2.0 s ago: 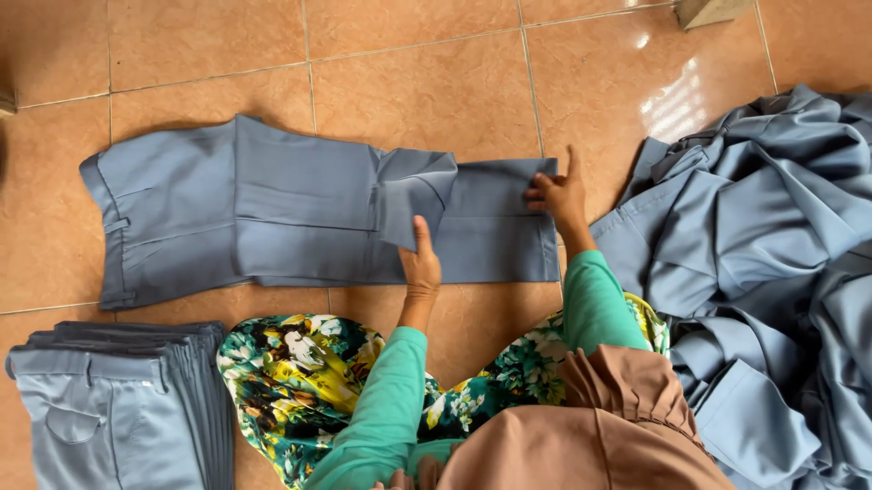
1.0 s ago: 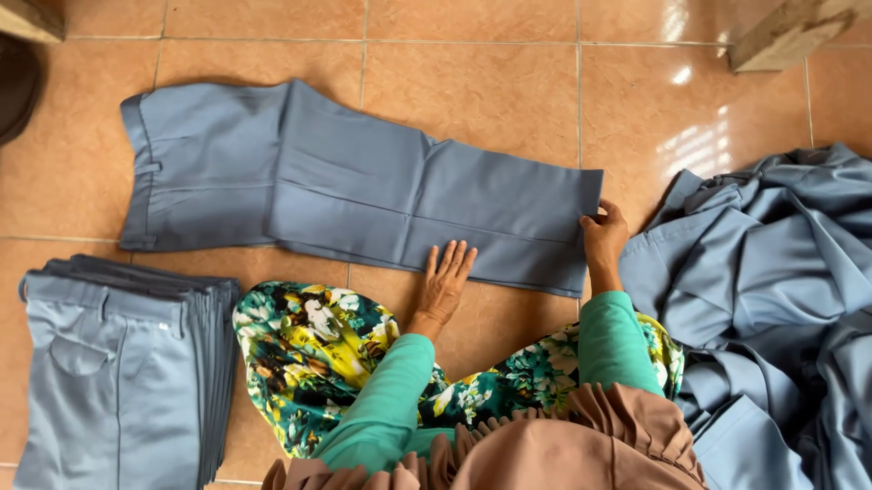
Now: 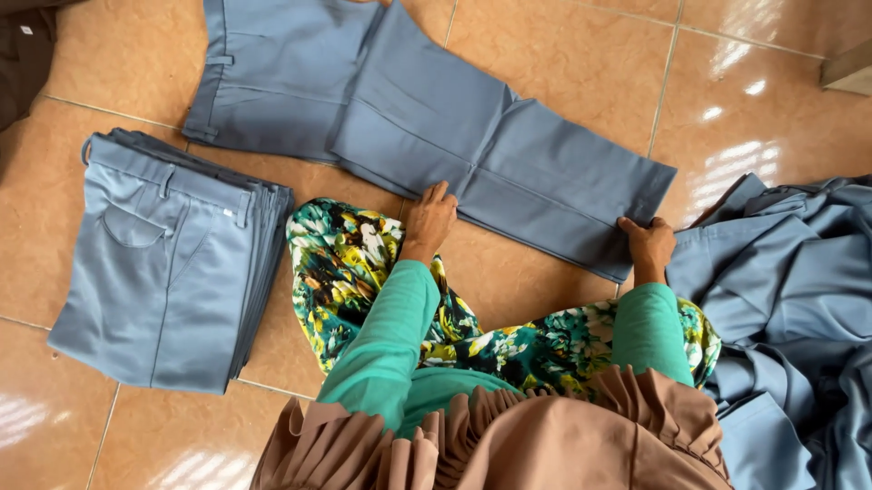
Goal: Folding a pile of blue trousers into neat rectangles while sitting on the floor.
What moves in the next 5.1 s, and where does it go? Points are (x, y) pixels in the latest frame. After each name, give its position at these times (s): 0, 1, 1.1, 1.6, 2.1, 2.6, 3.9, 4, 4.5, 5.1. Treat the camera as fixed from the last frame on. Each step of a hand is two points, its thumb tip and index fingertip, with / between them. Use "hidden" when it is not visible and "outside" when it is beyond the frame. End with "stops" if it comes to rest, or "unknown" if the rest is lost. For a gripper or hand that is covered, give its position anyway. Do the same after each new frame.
blue trousers: (416, 122) (483, 161) (468, 159) (461, 147) (454, 140) (454, 140) (503, 167) (533, 176) (534, 186) (514, 187)
left hand: (454, 210)/(451, 206) (601, 300)/(611, 282) (615, 304)/(619, 286) (563, 258)/(560, 258) (525, 174)/(531, 150) (537, 187)/(539, 161) (527, 226)/(528, 199) (559, 238)/(563, 213) (464, 157)/(493, 165) (454, 191)/(441, 154)
right hand: (622, 220)/(644, 227) (693, 149)/(707, 134) (606, 147)/(626, 123) (482, 163)/(503, 143) (549, 183)/(562, 160) (555, 194)/(569, 172) (669, 213)/(679, 186) (670, 209)/(689, 179) (497, 188)/(513, 160) (546, 220)/(559, 198)

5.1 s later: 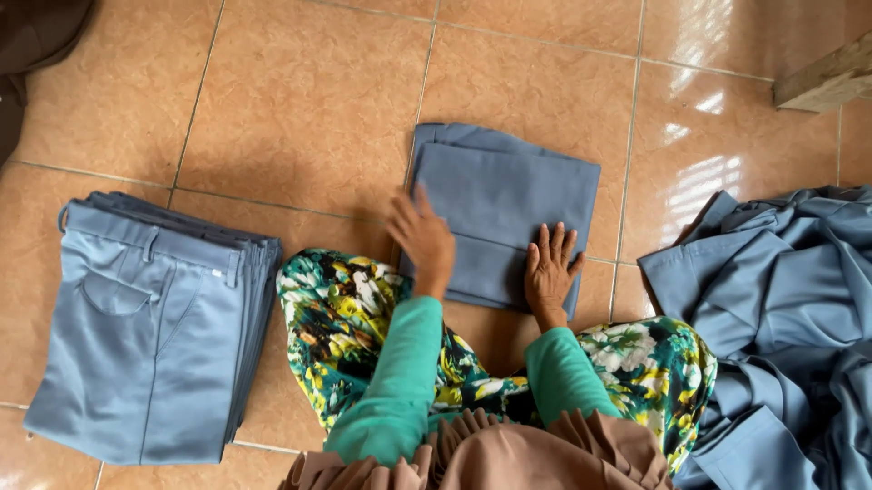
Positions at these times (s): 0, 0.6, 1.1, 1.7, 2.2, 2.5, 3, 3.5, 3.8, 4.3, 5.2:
blue trousers: (501, 218) (501, 218) (501, 218) (497, 216) (495, 220) (457, 223) (495, 182) (504, 179) (510, 201) stops
left hand: (438, 223)/(423, 188) (499, 198)/(496, 172) (457, 172)/(445, 145) (432, 233)/(397, 216) (445, 235)/(421, 237) (415, 238)/(403, 230) (496, 191)/(483, 172) (463, 224)/(463, 227) (422, 243)/(388, 233) (500, 231)/(504, 205) (500, 226)/(498, 228)
right hand: (530, 245)/(541, 222) (521, 202)/(529, 178) (547, 180)/(568, 162) (509, 240)/(516, 214) (486, 317)/(513, 250) (489, 314)/(490, 258) (522, 259)/(526, 248) (536, 257)/(539, 249) (560, 276)/(571, 260) (528, 225)/(547, 201) (569, 218)/(600, 196)

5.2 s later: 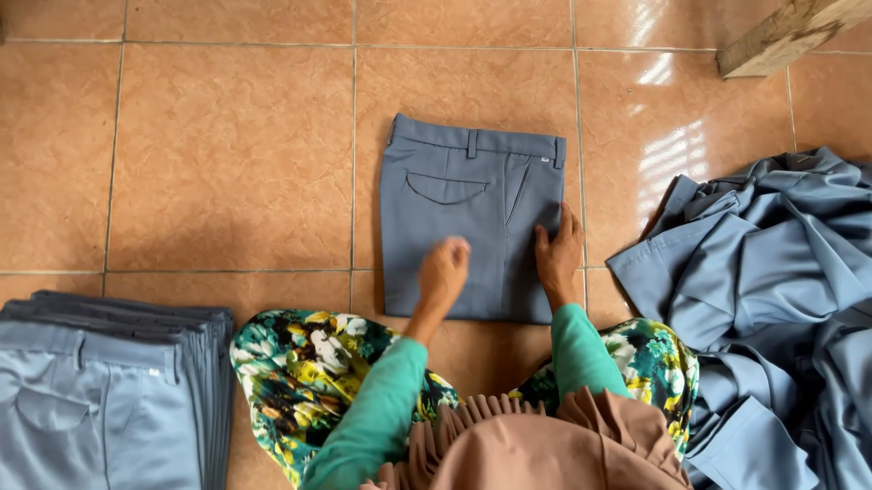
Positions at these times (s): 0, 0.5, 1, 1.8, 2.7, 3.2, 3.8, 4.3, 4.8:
blue trousers: (473, 220) (464, 234) (453, 273) (1, 392) (86, 455) (94, 438) stops
left hand: (467, 250)/(465, 252) (488, 312)/(472, 314) (465, 353)/(451, 347) outside outside (198, 422)/(153, 413) (307, 322)/(279, 296) (406, 289)/(380, 260) (655, 337)/(672, 307)
right hand: (537, 228)/(564, 201) (498, 293)/(516, 285) (536, 240)/(544, 238) (118, 276)/(137, 241) (191, 366)/(178, 321) (191, 409)/(140, 396) (336, 304)/(319, 271) (425, 287)/(430, 249) (658, 337)/(699, 318)

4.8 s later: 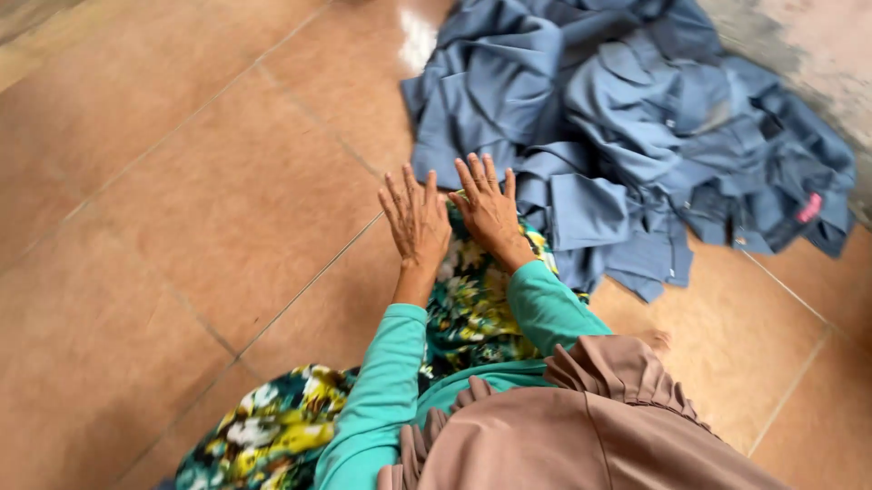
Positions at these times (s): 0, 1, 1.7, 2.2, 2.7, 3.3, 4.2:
blue trousers: (640, 122) (622, 128) (646, 107) (588, 135) (582, 99) (516, 121) (441, 158)
left hand: (440, 201)/(430, 174) (552, 175)/(554, 170) (545, 125)/(556, 99) (486, 157)/(491, 131) (458, 77)/(449, 79) (342, 156)/(342, 165) (278, 235)/(284, 244)
right hand: (449, 198)/(457, 164) (604, 185)/(610, 169) (573, 108)/(569, 102) (676, 150)/(686, 144) (672, 22)/outside (381, 168)/(365, 151) (387, 235)/(383, 235)

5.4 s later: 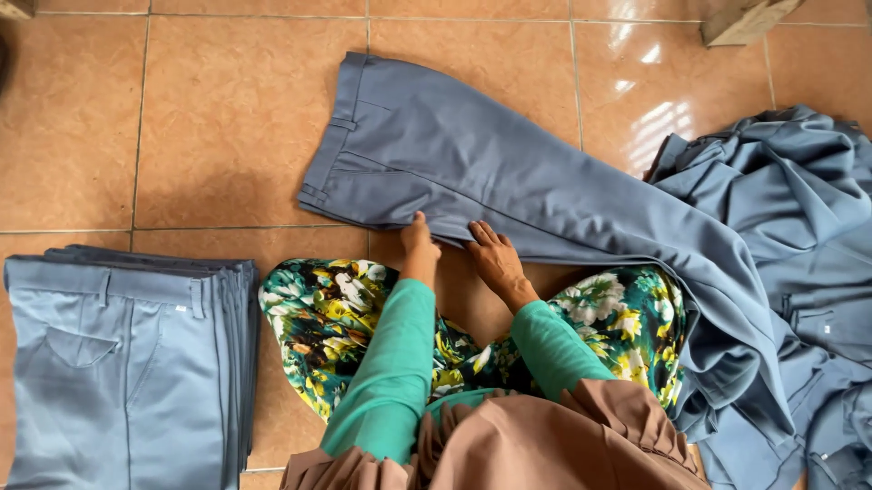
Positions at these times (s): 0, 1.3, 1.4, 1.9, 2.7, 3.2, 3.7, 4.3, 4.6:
blue trousers: (545, 197) (430, 174) (421, 173) (412, 166) (364, 111) (365, 165) stops
left hand: (418, 208)/(415, 227) (394, 193)/(406, 194) (373, 195)/(389, 192) (359, 183)/(383, 176) (344, 74)/(374, 71) (328, 202)/(302, 218) (428, 222)/(417, 192) (429, 223)/(415, 195) (430, 221)/(412, 186)
right hand: (472, 249)/(466, 243) (547, 242)/(546, 241) (542, 245)/(539, 243) (530, 256)/(525, 237) (619, 140)/(605, 133) (532, 256)/(528, 243) (546, 206)/(553, 197) (557, 207)/(578, 203) (546, 212)/(573, 203)

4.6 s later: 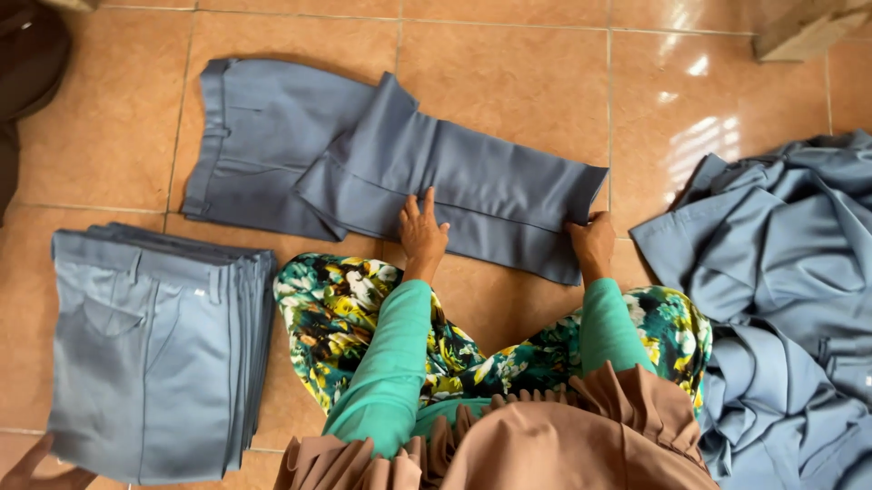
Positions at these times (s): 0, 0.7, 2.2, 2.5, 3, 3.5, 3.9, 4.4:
blue trousers: (388, 163) (474, 193) (412, 186) (412, 186) (412, 186) (412, 186) (412, 186) (444, 194)
left hand: (445, 225)/(430, 190) (567, 252)/(556, 228) (452, 214)/(438, 185) (497, 205)/(500, 182) (506, 181)/(509, 156) (507, 207)/(506, 178) (451, 212)/(441, 187) (481, 225)/(468, 204)
right hand: (565, 225)/(593, 218) (725, 204)/(745, 177) (578, 222)/(600, 201) (527, 206)/(538, 185) (524, 180)/(537, 156) (515, 195)/(531, 173) (577, 221)/(603, 200) (632, 218)/(627, 201)

